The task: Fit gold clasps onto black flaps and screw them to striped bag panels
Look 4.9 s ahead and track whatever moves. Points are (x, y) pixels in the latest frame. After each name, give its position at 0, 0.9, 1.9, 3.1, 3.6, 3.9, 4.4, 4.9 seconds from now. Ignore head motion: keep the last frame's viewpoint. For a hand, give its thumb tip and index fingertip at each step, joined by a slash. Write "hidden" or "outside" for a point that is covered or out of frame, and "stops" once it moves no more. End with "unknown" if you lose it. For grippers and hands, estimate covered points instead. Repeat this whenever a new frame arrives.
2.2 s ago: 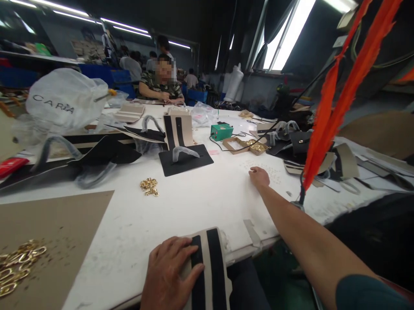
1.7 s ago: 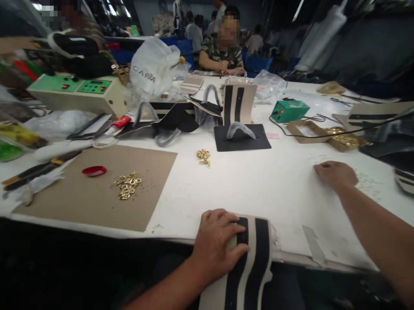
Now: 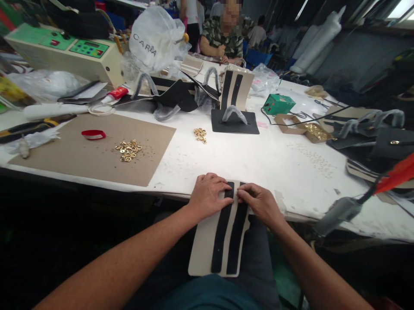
gray electric screwdriver: (338, 215) (338, 215) (338, 209) (278, 171) (275, 173) (273, 170) (269, 170) (278, 169)
right hand: (239, 191)/(238, 195) (231, 191)/(233, 196) (320, 206)/(325, 210) (240, 166)/(243, 174) (234, 174)/(241, 177) (234, 173)/(239, 176) (232, 174)/(239, 177) (231, 174)/(237, 178)

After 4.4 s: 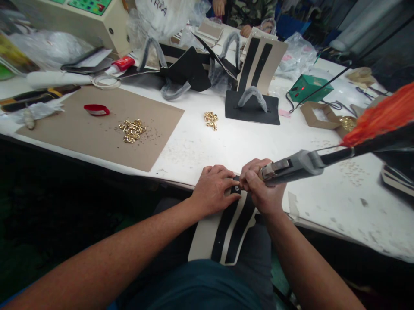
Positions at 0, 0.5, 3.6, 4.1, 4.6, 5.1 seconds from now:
right hand: (244, 173)/(252, 177) (243, 173)/(249, 178) (144, 144)/(151, 142) (128, 137)/(129, 141) (121, 134)/(131, 141) unknown

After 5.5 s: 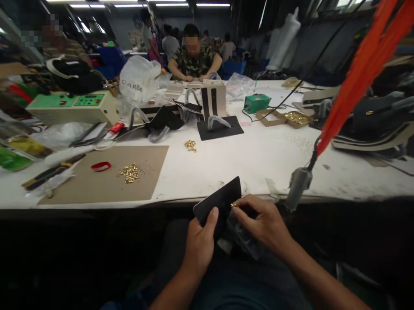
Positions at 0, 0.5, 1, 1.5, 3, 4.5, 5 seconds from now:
beige and black striped bag panel: (220, 208) (220, 210) (216, 211) (199, 227) (226, 233) (220, 204) (220, 192)
gold clasp: (234, 205) (226, 209) (221, 209) (203, 215) hidden hidden hidden
left hand: (217, 208)/(219, 204) (218, 212)/(222, 208) (215, 214)/(222, 213) (208, 256)/(206, 214) (217, 216)/(210, 209) (217, 192)/(217, 183) (215, 192)/(214, 183)
right hand: (235, 209)/(233, 210) (229, 211)/(228, 215) (224, 210)/(225, 213) (212, 257)/(204, 218) (227, 217)/(227, 221) (258, 145)/(261, 145) (272, 135)/(275, 136)

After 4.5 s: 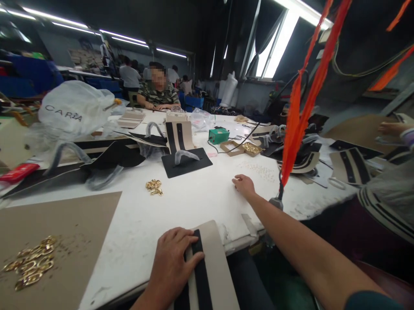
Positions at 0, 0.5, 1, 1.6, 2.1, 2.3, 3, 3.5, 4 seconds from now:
beige and black striped bag panel: (206, 274) (203, 252) (207, 258) (207, 293) outside outside outside outside outside
left hand: (199, 254)/(198, 242) (196, 253)/(194, 240) (199, 252)/(197, 239) (201, 256)/(199, 243) (207, 260)/(201, 246) stops
right hand: (232, 180)/(234, 179) (240, 167)/(243, 168) (234, 187)/(233, 188) (236, 185)/(236, 188) (239, 187)/(238, 189) (240, 188)/(239, 190) (227, 206)/(227, 207) (203, 249)/(204, 252) (203, 246)/(203, 247)

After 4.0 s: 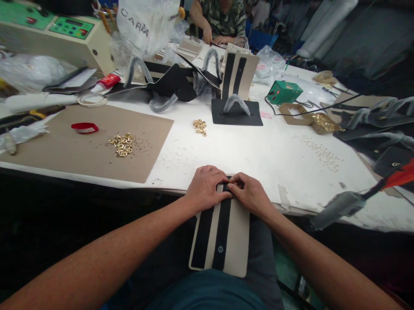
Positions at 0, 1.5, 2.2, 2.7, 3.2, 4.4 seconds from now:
gray electric screwdriver: (336, 210) (343, 198) (278, 163) (274, 163) (273, 164) (267, 166)
right hand: (230, 186)/(229, 187) (313, 188)/(313, 182) (243, 161)/(251, 168) (238, 163)/(245, 170) (236, 165)/(244, 171) (230, 172)/(239, 175)

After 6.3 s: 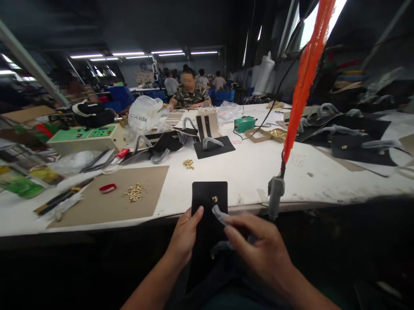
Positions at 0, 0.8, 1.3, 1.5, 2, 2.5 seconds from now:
beige and black striped bag panel: (209, 228) (224, 204) (223, 212) (226, 215) (231, 214) (221, 220)
gold clasp: (215, 199) (222, 205) (227, 209) stops
left hand: (206, 206)/(209, 199) (217, 209)/(223, 202) (223, 223)/(222, 220) (226, 223)/(226, 218) (226, 222)/(227, 225) (224, 217)/(218, 211)
right hand: (224, 229)/(220, 223) (225, 203)/(233, 216) (225, 211)/(233, 227) (230, 215)/(242, 230) (234, 212)/(230, 228) (238, 212)/(246, 226)

